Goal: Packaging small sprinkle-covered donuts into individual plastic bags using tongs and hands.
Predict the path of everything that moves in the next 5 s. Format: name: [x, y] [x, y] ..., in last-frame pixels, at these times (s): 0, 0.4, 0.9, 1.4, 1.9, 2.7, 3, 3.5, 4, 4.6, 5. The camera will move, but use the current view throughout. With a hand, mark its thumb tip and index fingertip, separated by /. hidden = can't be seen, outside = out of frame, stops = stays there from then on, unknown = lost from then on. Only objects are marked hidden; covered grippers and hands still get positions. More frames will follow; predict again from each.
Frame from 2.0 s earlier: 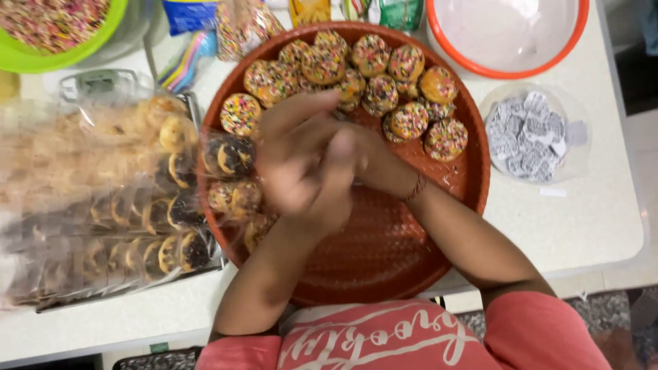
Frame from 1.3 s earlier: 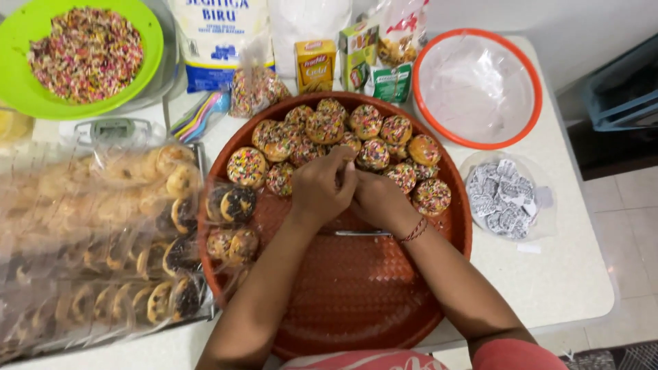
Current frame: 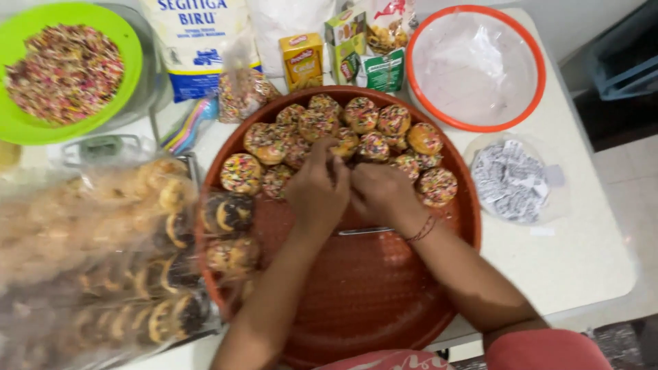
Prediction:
small clear plastic bag: hidden hidden hidden hidden hidden [459, 69] [467, 62] [363, 158] [339, 168] [332, 160] [333, 150]
left hand: [337, 161]/[335, 143] [328, 163]/[336, 156] [329, 157]/[336, 154] [352, 162]/[360, 159] [340, 162]/[335, 144] [338, 169]/[341, 162] [333, 168]/[334, 162] [356, 185]/[304, 132] [363, 178]/[325, 140] [339, 164]/[314, 154] [317, 151]/[306, 152]
right hand: [346, 190]/[357, 188] [323, 223]/[326, 198] [317, 229]/[335, 235] [348, 213]/[357, 201] [379, 144]/[377, 138] [462, 72]/[448, 71] [481, 67]/[476, 29] [372, 143]/[345, 102] [336, 154]/[330, 144] [337, 165]/[347, 136] [345, 149]/[341, 146]

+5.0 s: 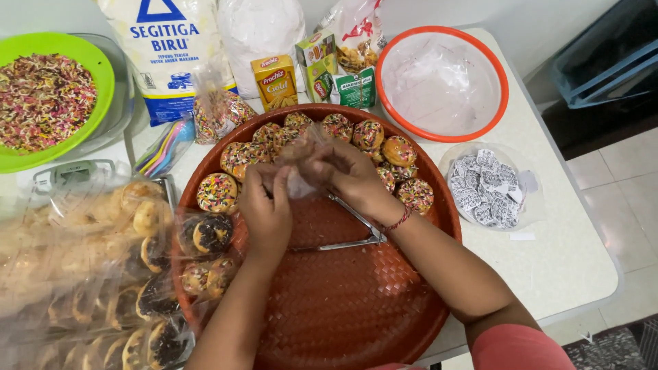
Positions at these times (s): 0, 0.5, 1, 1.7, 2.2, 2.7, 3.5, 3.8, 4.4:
small clear plastic bag: [302, 166] [305, 171] [306, 165] [303, 165] [303, 166] [310, 164] [318, 158] [304, 164] [303, 188]
left hand: [287, 167]/[276, 169] [306, 178]/[302, 174] [295, 173]/[291, 182] [297, 174]/[288, 178] [301, 180]/[291, 179] [310, 184]/[303, 176] [287, 176]/[287, 158] [249, 174]/[239, 145] [265, 166]/[270, 162]
right hand: [313, 165]/[309, 162] [314, 169]/[308, 165] [319, 160]/[319, 134] [315, 169]/[308, 157] [304, 180]/[300, 163] [309, 174]/[308, 166] [308, 173]/[308, 175] [311, 171]/[299, 171] [287, 215]/[261, 186]

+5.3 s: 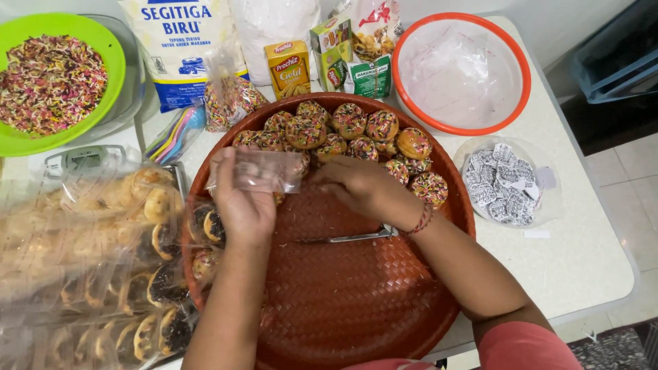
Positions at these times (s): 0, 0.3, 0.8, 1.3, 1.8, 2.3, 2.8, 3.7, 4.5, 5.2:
metal tongs: [358, 235] [338, 217] [329, 222] [310, 210] [308, 206] [319, 185] [322, 173] [321, 165] [325, 167] [331, 167]
small clear plastic bag: [257, 171] [245, 171] [246, 174] [246, 174] [241, 172] [221, 167] [231, 165] [230, 164] [237, 162] [242, 166]
small sprinkle-covered donut: [276, 191] [276, 191] [276, 191] [276, 191] [269, 193] [267, 182] [266, 167] [265, 164] [271, 164] [276, 168]
left hand: [228, 155]/[228, 155] [204, 158]/[207, 161] [203, 160]/[206, 161] [205, 159]/[208, 163] [196, 160]/[201, 164] [173, 164]/[181, 158] [198, 160]/[196, 154] [211, 157]/[197, 152] [213, 162]/[200, 137] [218, 167]/[208, 139]
right hand: [321, 192]/[313, 181] [347, 248]/[346, 193] [349, 245]/[334, 203] [328, 239]/[326, 199] [324, 231]/[336, 205] [349, 200]/[342, 187] [348, 193]/[334, 165] [347, 182]/[333, 141] [349, 184]/[335, 148] [354, 182]/[338, 145]

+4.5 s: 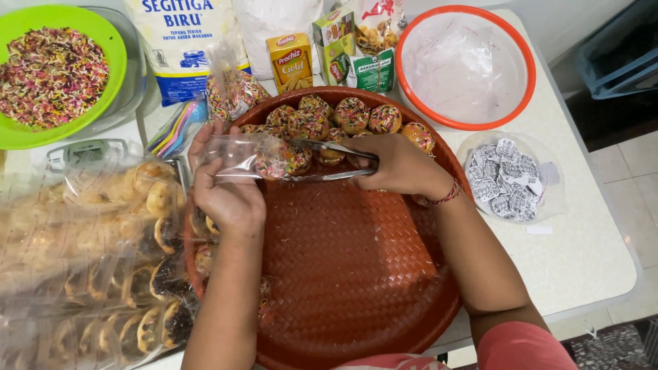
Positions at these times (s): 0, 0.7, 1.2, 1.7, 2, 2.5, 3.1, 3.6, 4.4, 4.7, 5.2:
metal tongs: [329, 162] [334, 163] [327, 163] [317, 165] [310, 162] [314, 162] [311, 162] [308, 162] [308, 164] [308, 168] [328, 183]
small clear plastic bag: [239, 157] [244, 162] [260, 160] [262, 161] [253, 154] [246, 153] [256, 154] [260, 153] [257, 154] [253, 157] [237, 157]
small sprinkle-covered donut: [273, 159] [277, 164] [272, 160] [262, 160] [257, 154] [250, 154] [245, 154] [244, 151] [243, 153] [236, 156] [221, 157]
left hand: [215, 158]/[201, 132] [219, 162]/[210, 134] [234, 159]/[228, 128] [238, 157]/[220, 123] [247, 143]/[228, 136] [240, 141]/[227, 137] [249, 140]/[240, 138] [252, 143]/[250, 143] [227, 137]/[219, 129] [234, 140]/[228, 133] [209, 146]/[210, 140]
right hand: [352, 180]/[337, 143] [356, 178]/[341, 141] [348, 183]/[336, 144] [339, 185]/[327, 149] [334, 185]/[322, 146] [338, 181]/[324, 145] [335, 183]/[320, 145] [329, 185]/[315, 146] [332, 185]/[319, 146] [331, 188]/[316, 150] [355, 198]/[332, 169]

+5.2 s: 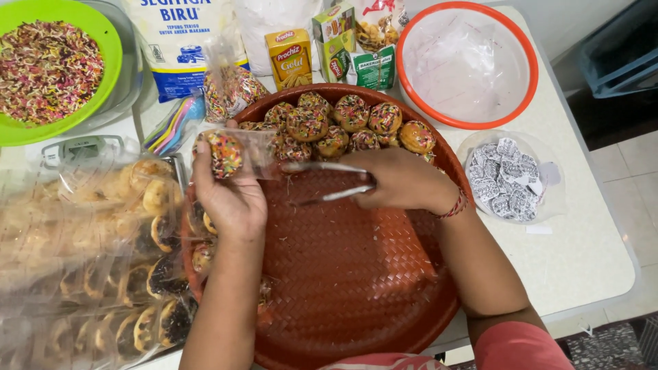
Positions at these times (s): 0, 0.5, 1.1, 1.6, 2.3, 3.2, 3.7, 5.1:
metal tongs: [329, 182] [333, 228] [353, 227] stops
small clear plastic bag: [236, 154] [261, 136] [322, 152] [270, 208] [235, 263] [250, 255] stops
small clear plastic bag: hidden hidden hidden hidden hidden [455, 87] [462, 75] [327, 146]
small sprinkle-covered donut: [220, 154] [246, 138] [311, 156] [282, 202] [246, 262] [256, 253] stops
left hand: [208, 143]/[209, 137] [240, 144]/[237, 132] [324, 165]/[294, 154] [429, 283]/[422, 274] [425, 293]/[443, 281] [402, 246]/[408, 237] [365, 200]/[348, 170] [319, 152]/[318, 155]
right hand: [356, 196]/[333, 167] [353, 240]/[336, 198] [337, 152]/[327, 141] [295, 211]/[289, 182] [262, 264]/[240, 225] [452, 102]/[456, 79] [455, 63]/[447, 71] [336, 164]/[329, 150]

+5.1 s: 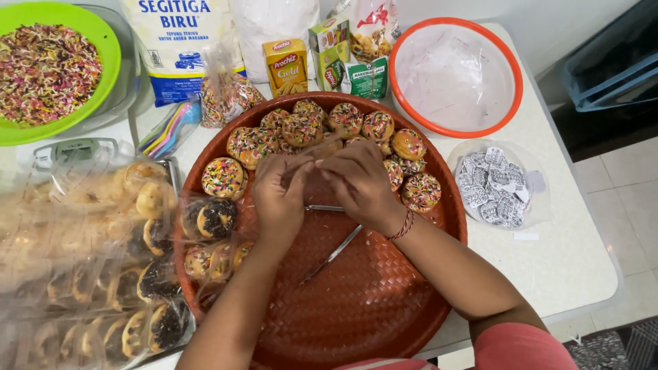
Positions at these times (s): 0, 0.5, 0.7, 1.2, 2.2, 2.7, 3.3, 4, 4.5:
metal tongs: [335, 230] [335, 230] [335, 230] [335, 230] [335, 230] [335, 230] [335, 230] [317, 172] [288, 152]
small clear plastic bag: [317, 156] [309, 165] [311, 163] [318, 163] [330, 168] [303, 181] [227, 166] [194, 178] [196, 177]
left hand: [309, 162]/[308, 165] [310, 169]/[303, 170] [311, 169]/[305, 168] [313, 164]/[322, 143] [316, 177]/[274, 132] [261, 156]/[259, 141] [172, 154]/[187, 144] [135, 176]/[151, 153] [137, 176]/[155, 155]
right hand: [325, 173]/[319, 160] [326, 173]/[318, 156] [318, 173]/[320, 168] [315, 174]/[316, 175] [307, 175]/[291, 157] [287, 223]/[272, 183] [350, 254]/[330, 199] [335, 197]/[333, 158] [308, 179]/[313, 142]

